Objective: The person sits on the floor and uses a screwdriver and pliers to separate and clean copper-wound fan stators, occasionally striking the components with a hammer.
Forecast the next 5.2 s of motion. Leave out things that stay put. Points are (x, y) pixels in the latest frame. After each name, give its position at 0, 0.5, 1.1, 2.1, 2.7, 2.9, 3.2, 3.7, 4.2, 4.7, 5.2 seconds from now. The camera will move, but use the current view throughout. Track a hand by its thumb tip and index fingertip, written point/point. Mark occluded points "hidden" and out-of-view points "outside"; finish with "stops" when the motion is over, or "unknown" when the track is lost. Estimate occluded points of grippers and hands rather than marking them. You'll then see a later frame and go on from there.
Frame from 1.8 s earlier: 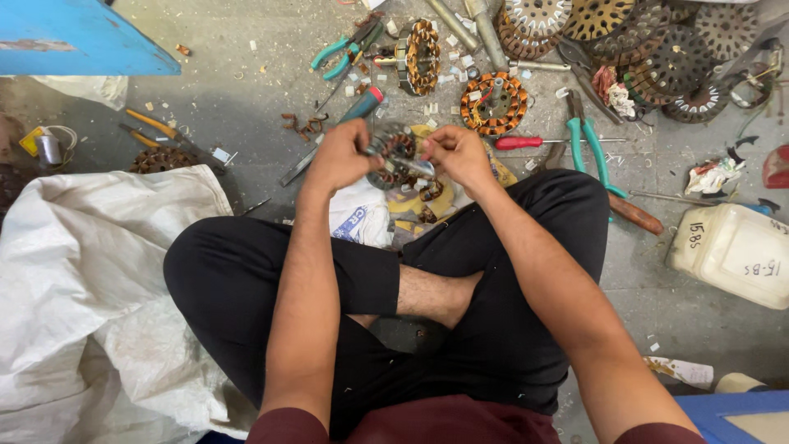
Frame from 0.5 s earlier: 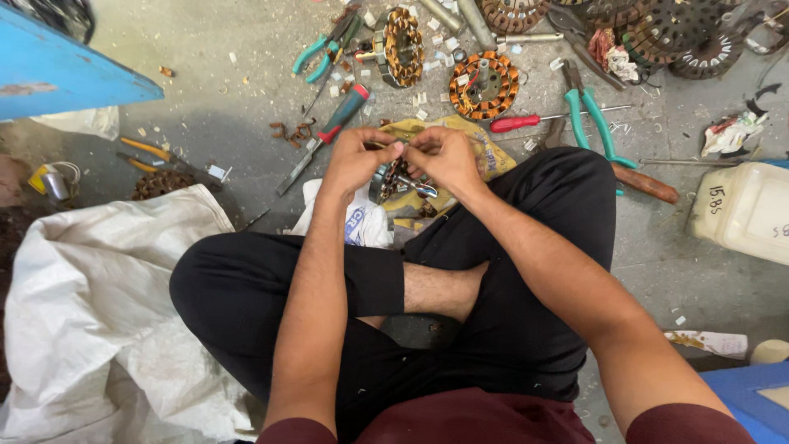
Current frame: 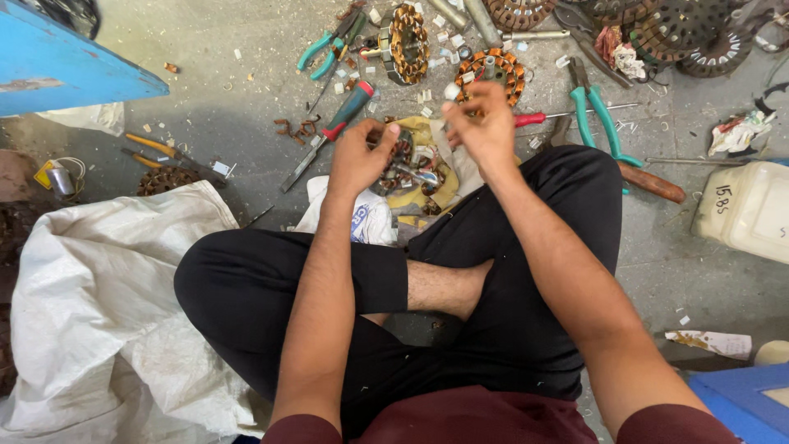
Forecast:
grey fan stator with shaft and cut copper windings: (394, 163) (283, 162) (252, 161) (248, 140) (234, 159) stops
yellow printed cloth bag: (434, 166) (447, 157) (431, 165) (430, 161) (398, 162) (398, 150) (395, 156) (298, 113) (310, 112) (364, 139) (387, 163)
small white bag with blue print: (364, 220) (364, 220) (364, 220) (364, 220) (371, 213) (363, 201) (392, 217) hidden hidden hidden hidden
left hand: (398, 133)/(387, 133) (310, 111)/(311, 110) (313, 112)/(309, 117) (307, 128)/(296, 125) (361, 183)/(340, 161) (338, 165)/(343, 159) (384, 182)/(350, 167) (321, 153)/(292, 143) (310, 148)/(274, 137) (324, 158)/(349, 142) (358, 167)/(348, 149)
right hand: (446, 116)/(454, 106) (423, 211)/(396, 184) (403, 175)/(401, 150) (390, 218)/(383, 190) (384, 210)/(372, 180) (381, 194)/(372, 175) (406, 193)/(396, 163) (395, 190)/(392, 174) (427, 184)/(429, 164) (394, 169)/(380, 142) (426, 169)/(428, 148)

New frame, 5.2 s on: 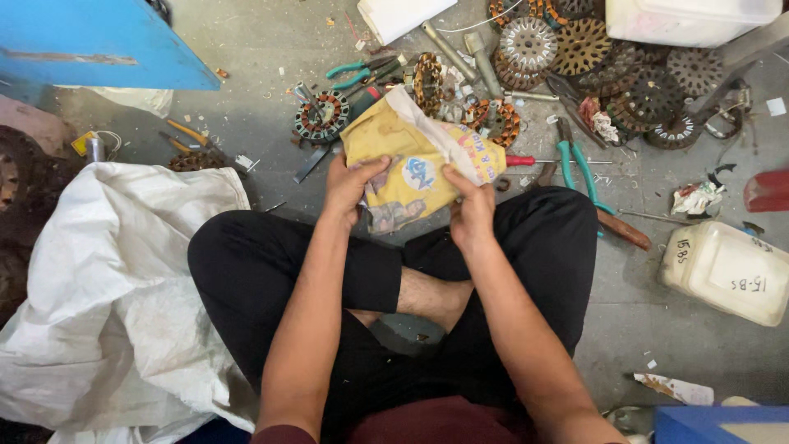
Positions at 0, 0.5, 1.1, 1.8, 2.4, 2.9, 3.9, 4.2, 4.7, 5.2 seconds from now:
grey fan stator with shaft and cut copper windings: (320, 116) (320, 116) (320, 116) (320, 116) (320, 116) (320, 116) (334, 112) (345, 98) (408, 171) (419, 162)
yellow printed cloth bag: (413, 160) (393, 128) (406, 158) (416, 136) (425, 165) (427, 185) (419, 157) (452, 168) stops
left hand: (388, 159)/(378, 144) (332, 171)/(297, 133) (366, 221)/(365, 171) (395, 179)/(390, 167) (424, 216)/(401, 142) (411, 215)/(398, 167) (324, 98)/(300, 92) (319, 84)/(313, 92) (391, 145)/(388, 149) (412, 131)/(402, 141)
right hand: (447, 170)/(449, 155) (370, 193)/(381, 156) (436, 175)/(415, 158) (422, 180)/(442, 167) (439, 206)/(400, 153) (443, 206)/(432, 168) (401, 195)/(392, 166) (401, 187)/(395, 168) (436, 176)/(424, 142) (425, 164)/(430, 146)

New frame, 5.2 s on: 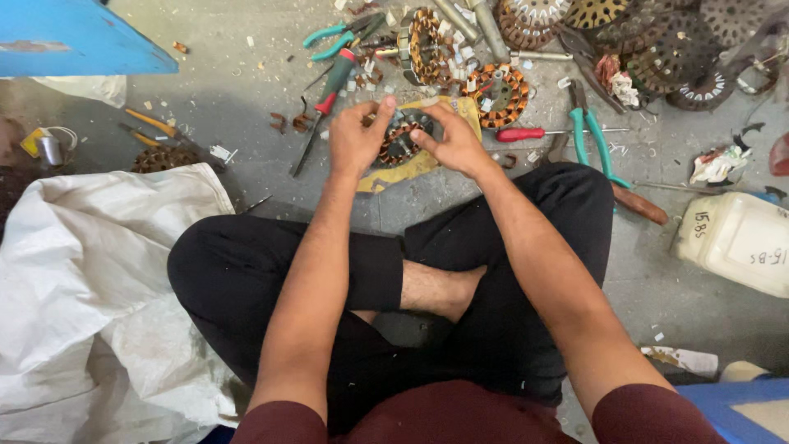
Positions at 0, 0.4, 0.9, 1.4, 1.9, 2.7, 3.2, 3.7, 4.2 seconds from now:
chisel with teal and red handle: (322, 111) (322, 111) (322, 111) (322, 111) (328, 104) (419, 62) (444, 65) (436, 79) (429, 82)
large teal-handled pliers: (582, 121) (582, 121) (582, 121) (579, 120) (593, 131) (602, 101) stops
red-handled screwdriver: (542, 133) (542, 133) (542, 133) (542, 133) (529, 145) (557, 105) stops
left hand: (393, 101)/(385, 113) (394, 106)/(389, 125) (394, 107)/(384, 100) (394, 128)/(396, 100) (334, 101)/(316, 90) (391, 49)/(395, 17) (442, 63)/(455, 53) (450, 80)/(465, 87) (441, 82)/(465, 83)
right hand: (413, 136)/(418, 115) (414, 142)/(423, 121) (541, 130)/(539, 111) (534, 142)/(538, 128) (522, 150)/(524, 131) (463, 124)/(469, 102) (436, 105)/(440, 98) (430, 103)/(431, 89) (423, 116)/(426, 95)

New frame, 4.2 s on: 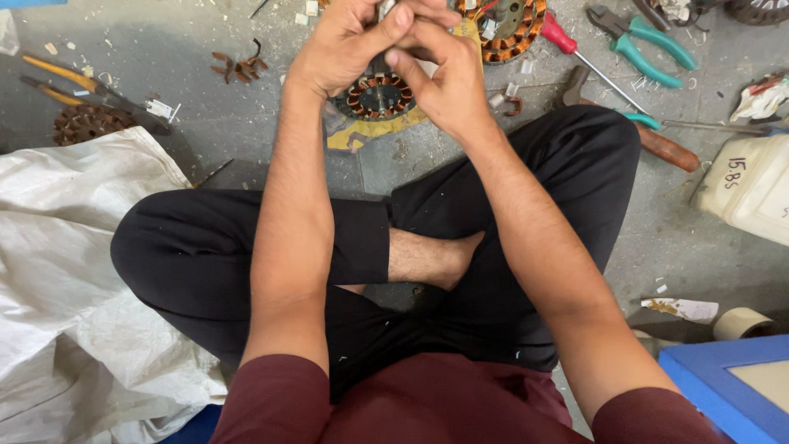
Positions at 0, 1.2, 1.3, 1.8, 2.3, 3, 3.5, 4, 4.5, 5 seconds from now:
chisel with teal and red handle: (387, 12) outside outside outside outside outside outside outside stops
hammer with wooden handle: (651, 142) (651, 142) (651, 142) (651, 142) (634, 153) hidden hidden outside outside hidden
left hand: (409, 11)/(442, 13) outside/(388, 10) outside/(387, 10) outside/(389, 1) outside/(389, 3) outside/(382, 11) outside/(381, 16) outside/(381, 24) outside/(385, 27) outside/(384, 23)
right hand: (391, 59)/(394, 30) (461, 73)/(474, 5) (544, 50)/(573, 8) (598, 87)/(616, 77) (621, 144)/(626, 117) outside/(706, 7) (747, 78)/(732, 103) (745, 74)/(735, 96) (742, 89)/(741, 108) outside

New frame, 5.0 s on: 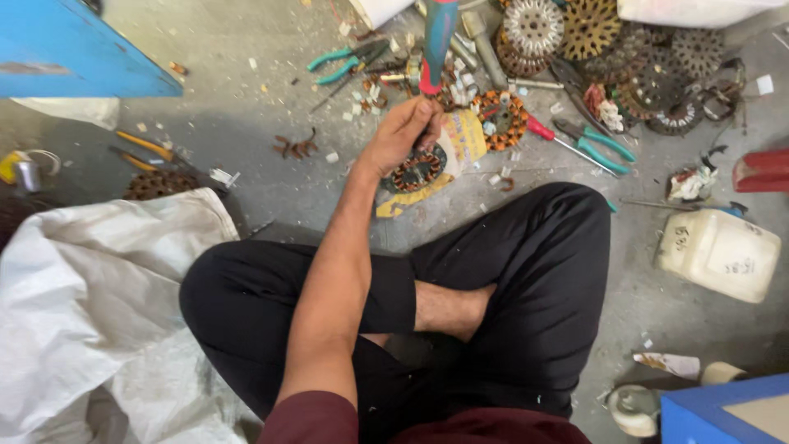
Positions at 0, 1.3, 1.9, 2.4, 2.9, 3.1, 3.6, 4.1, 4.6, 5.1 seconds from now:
grey fan stator with shaft and cut copper windings: (415, 166) (415, 166) (415, 166) (415, 166) (433, 164) (441, 164) (442, 161) (446, 159) (448, 165) (446, 158)
chisel with teal and red handle: (432, 86) (428, 88) (439, 92) (438, 102) (453, 98) (462, 98) (562, 89) (537, 92) (487, 109) (488, 109)
hammer with wooden handle: hidden (712, 36) (694, 62) (650, 102) (520, 52) (521, 52) (610, 81) (602, 72) (536, 86) (521, 88)
left hand: (428, 103)/(437, 125) (428, 111)/(434, 131) (437, 116)/(441, 134) (438, 116)/(442, 136) (437, 185)/(450, 140) (442, 188)/(451, 143) (455, 175)/(458, 148) (453, 164)/(449, 135) (444, 156)/(460, 130) (455, 119)/(473, 116)
right hand: (639, 95)/(657, 104) (601, 91)/(632, 93) (599, 89)/(637, 86) (576, 65)/(620, 65) (452, 67)/(474, 41) (465, 63)/(493, 67) (644, 70)/(645, 107) (589, 63)/(617, 60) (507, 93)/(554, 75) (517, 99)/(591, 53)

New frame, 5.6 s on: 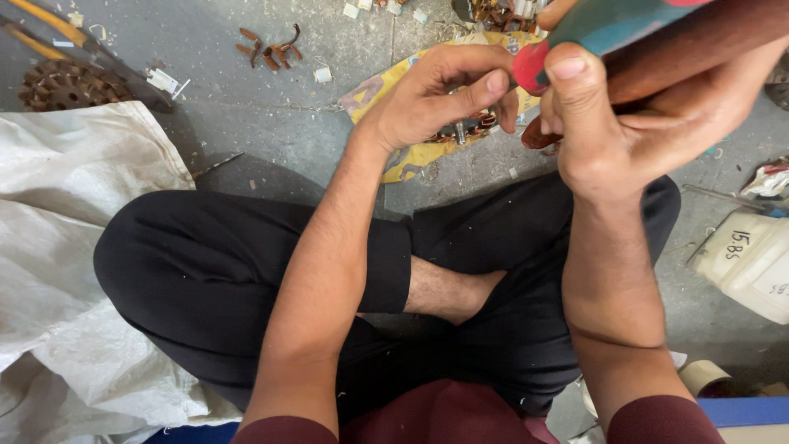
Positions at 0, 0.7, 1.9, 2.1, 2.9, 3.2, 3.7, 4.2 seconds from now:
chisel with teal and red handle: (533, 68) (511, 61) (489, 50) (483, 51) (563, 45) (555, 41) (503, 56) (528, 44)
hammer with wooden handle: (684, 52) (620, 47) (558, 43) (553, 40) (651, 41) (645, 37) (611, 45) (616, 37)
left hand: (503, 84)/(531, 84) (495, 77)/(524, 92) (464, 74)/(500, 65) (462, 71)/(493, 62) (475, 79)/(464, 90) (461, 78)/(457, 89) (457, 85)/(478, 78) (510, 72)/(521, 75)
right hand: (582, 56)/(697, 9) (543, 55)/(641, 2) outside/(520, 36) (511, 10)/(527, 47) (597, 8)/(641, 23) (590, 10)/(630, 20) (547, 31)/(601, 19) (565, 7)/(604, 8)

